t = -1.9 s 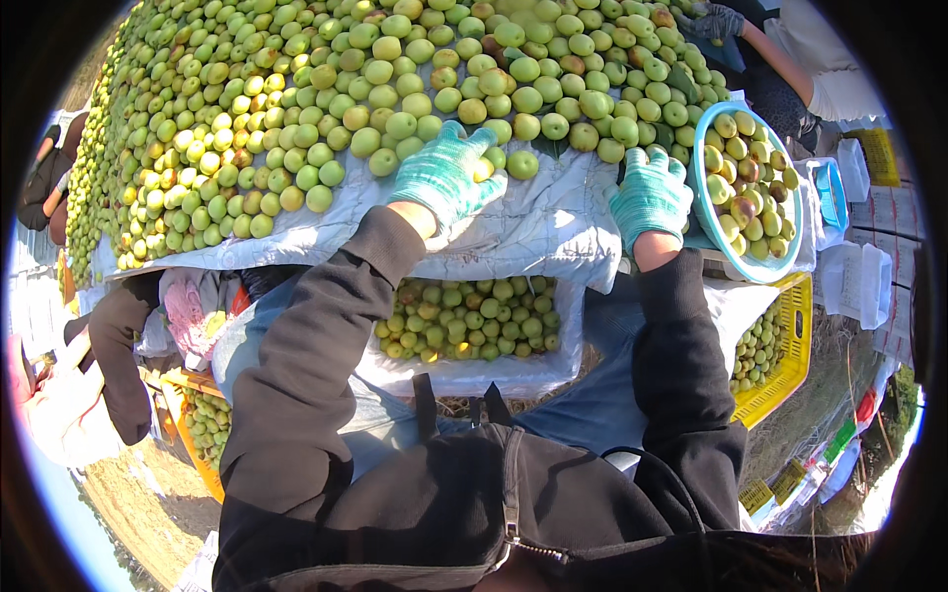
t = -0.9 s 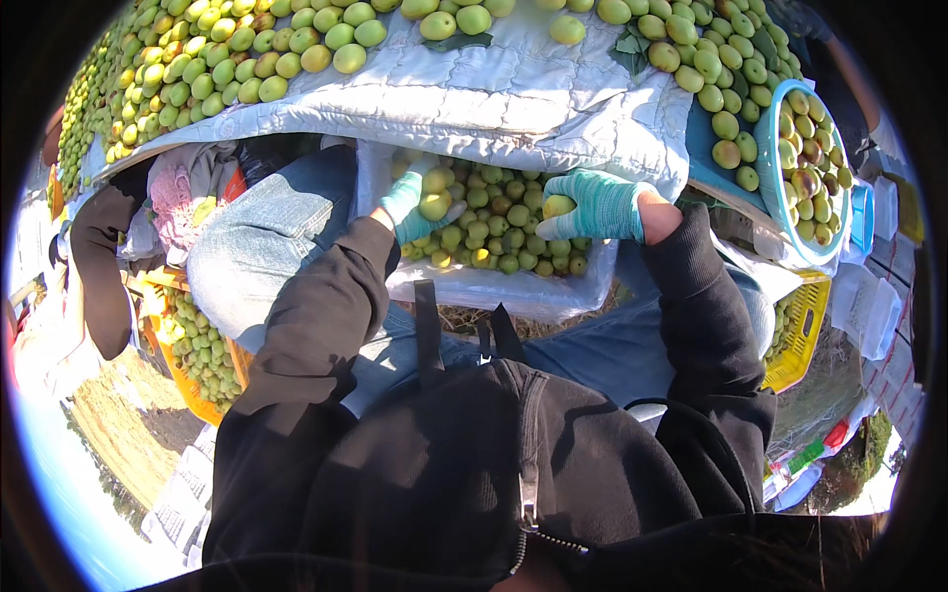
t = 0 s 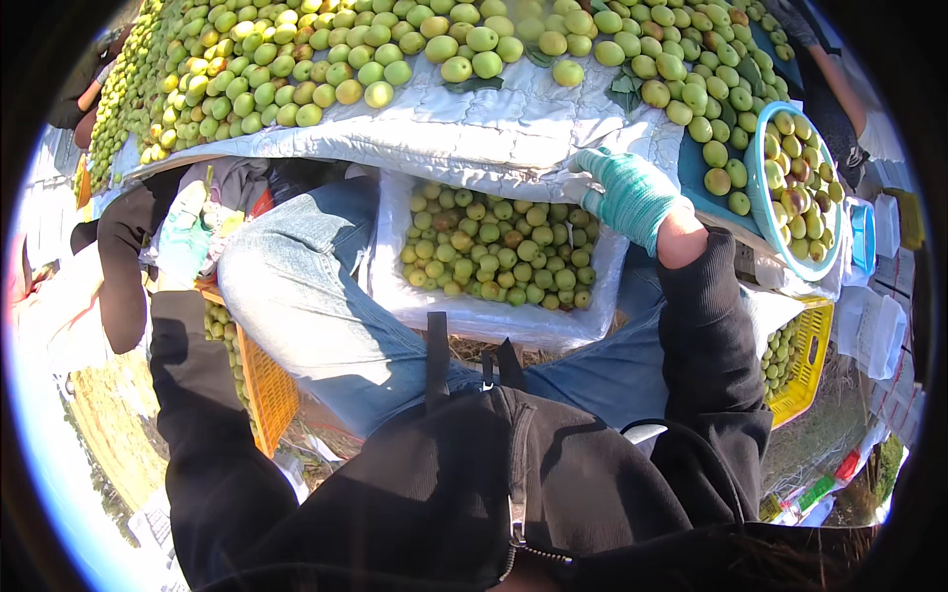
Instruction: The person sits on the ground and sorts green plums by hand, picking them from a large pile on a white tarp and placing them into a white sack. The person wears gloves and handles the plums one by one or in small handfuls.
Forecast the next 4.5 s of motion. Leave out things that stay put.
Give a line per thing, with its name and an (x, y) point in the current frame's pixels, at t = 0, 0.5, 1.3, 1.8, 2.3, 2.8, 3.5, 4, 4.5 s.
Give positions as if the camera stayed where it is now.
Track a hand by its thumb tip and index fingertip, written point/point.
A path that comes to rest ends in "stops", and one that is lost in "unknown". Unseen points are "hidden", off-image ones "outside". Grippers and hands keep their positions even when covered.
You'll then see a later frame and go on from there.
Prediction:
handful of green plums: (471, 59) (467, 61) (452, 217) (168, 312) hidden hidden hidden hidden hidden
handful of green plums: hidden (528, 53) (527, 237) hidden hidden hidden hidden hidden hidden
handful of green plums: hidden hidden hidden hidden hidden hidden (348, 66) (421, 74) (410, 119)
green plum: hidden hidden hidden hidden hidden hidden hidden (459, 52) (809, 186)
left hand: (199, 193)/(201, 176) (472, 80)/(476, 44) (445, 181)/(468, 199) (157, 312)/(146, 304) (239, 198)/(237, 173) (415, 110)/(402, 80) (361, 87)/(358, 69) (418, 95)/(419, 63) (417, 141)/(439, 109)
right hand: (575, 191)/(579, 170) (514, 89)/(502, 48) (530, 215)/(515, 207) (556, 175)/(545, 166) (516, 159)/(513, 146) (418, 99)/(399, 66) (382, 43)/(358, 37) (447, 84)/(448, 40) (782, 182)/(810, 172)

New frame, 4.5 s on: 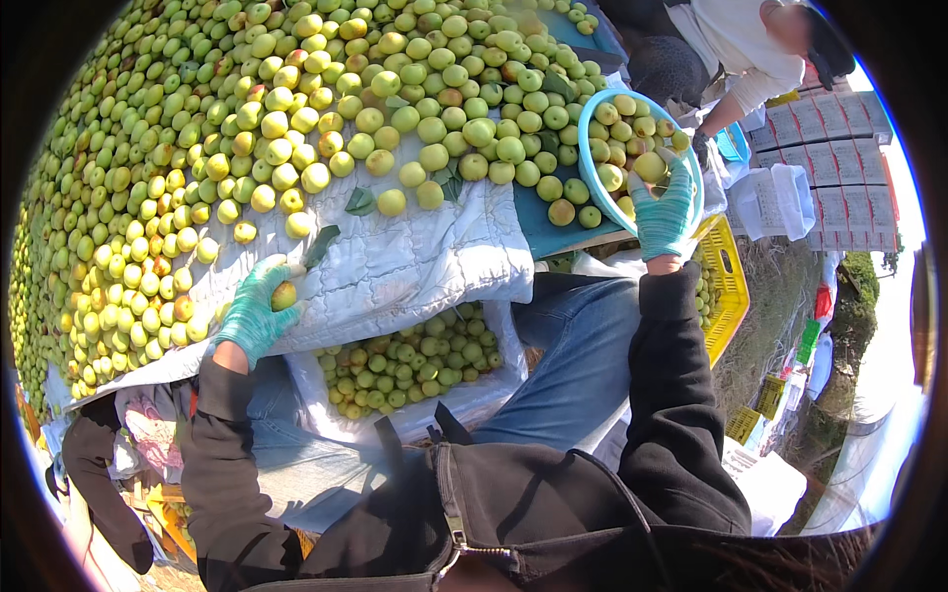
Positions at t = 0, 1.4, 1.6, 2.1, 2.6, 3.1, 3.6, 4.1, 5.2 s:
handful of green plums: (279, 296) (314, 311) (331, 331) hidden hidden hidden hidden hidden hidden
handful of green plums: hidden (442, 160) (454, 251) hidden hidden hidden hidden hidden hidden
handful of green plums: hidden hidden hidden (299, 225) (260, 204) (277, 192) (334, 285) (354, 356) hidden
handful of green plums: hidden hidden hidden hidden (320, 174) (311, 168) (395, 274) (412, 345) hidden
left hand: (294, 313)/(297, 274) (279, 266)/(325, 279) (310, 283)/(350, 305) (304, 235)/(297, 220) (301, 207)/(290, 179) (285, 194)/(286, 166) (351, 283)/(362, 248) (360, 364)/(377, 326) (304, 197)/(310, 176)
right hand: (621, 178)/(646, 152) (428, 176)/(427, 151) (448, 217)/(420, 208) (400, 226)/(400, 219) (326, 164)/(315, 149) (323, 190)/(298, 158) (390, 302)/(362, 234) (402, 378)/(385, 318) (366, 187)/(368, 157)

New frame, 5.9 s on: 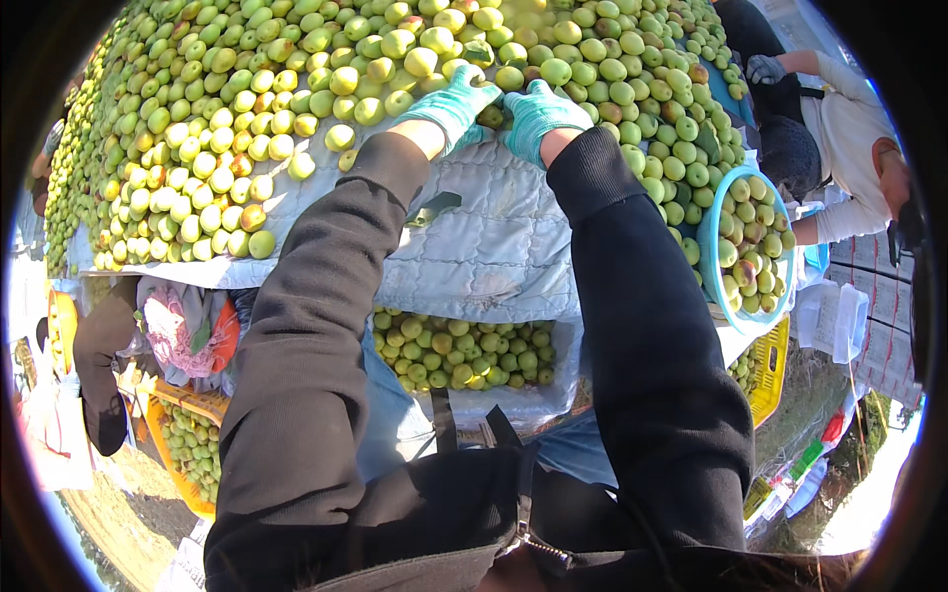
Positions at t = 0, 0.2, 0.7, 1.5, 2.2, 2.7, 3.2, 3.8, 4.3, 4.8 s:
handful of green plums: (471, 111) (485, 128) (531, 145) (438, 365) (373, 313) hidden hidden hidden hidden hidden
handful of green plums: (512, 115) (521, 141) (591, 264) (549, 362) (465, 331) hidden hidden hidden hidden hidden
handful of green plums: hidden hidden hidden hidden hidden hidden hidden (596, 142) (578, 143) (566, 188)
handful of green plums: hidden hidden hidden hidden hidden hidden hidden (633, 214) (649, 192) (605, 192)
left hand: (479, 129)/(497, 94) (489, 148)/(499, 112) (540, 160)/(536, 124) (424, 326)/(478, 332) (389, 326)/(377, 299) (397, 346)/(391, 330) (596, 160)/(623, 145) (587, 178)/(613, 149) (574, 173)/(592, 148) (563, 143)/(585, 164)
right hand: (510, 129)/(507, 102) (520, 159)/(516, 130) (617, 231)/(571, 219) (543, 328)/(539, 323) (448, 345)/(460, 320) (525, 340)/(535, 325) (613, 202)/(607, 172) (626, 234)/(621, 193) (640, 192)/(647, 180) (597, 205)/(603, 172)

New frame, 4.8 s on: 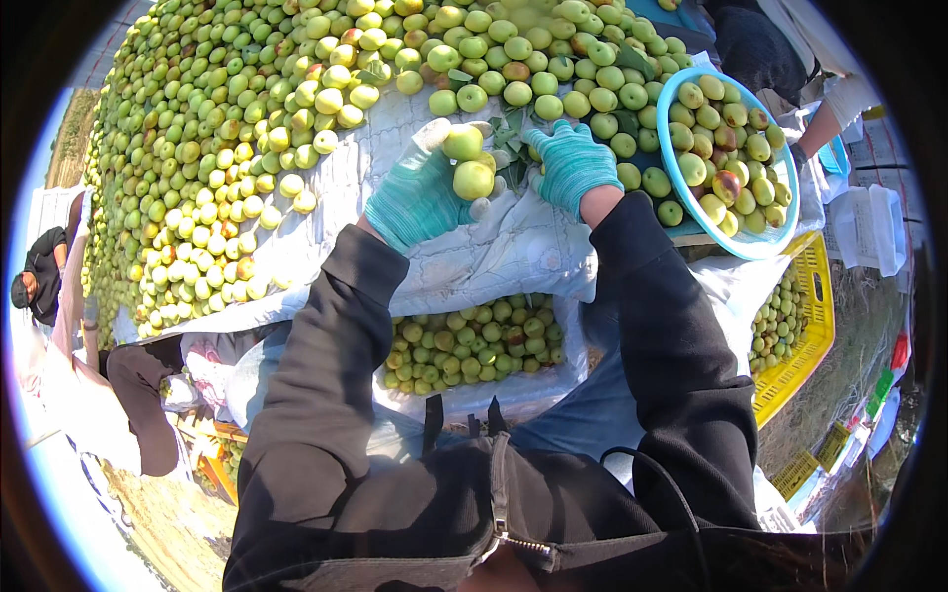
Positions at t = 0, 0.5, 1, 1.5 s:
handful of green plums: (470, 161) (390, 331) (221, 416) hidden
handful of green plums: (545, 151) (504, 309) hidden hidden
left hand: (441, 122)/(487, 131) (401, 309)/(417, 305) (197, 400)/(212, 399) (242, 511)/(248, 501)
right hand: (540, 166)/(536, 132) (505, 256)/(461, 279) (484, 316)/(484, 296) (487, 332)/(473, 311)

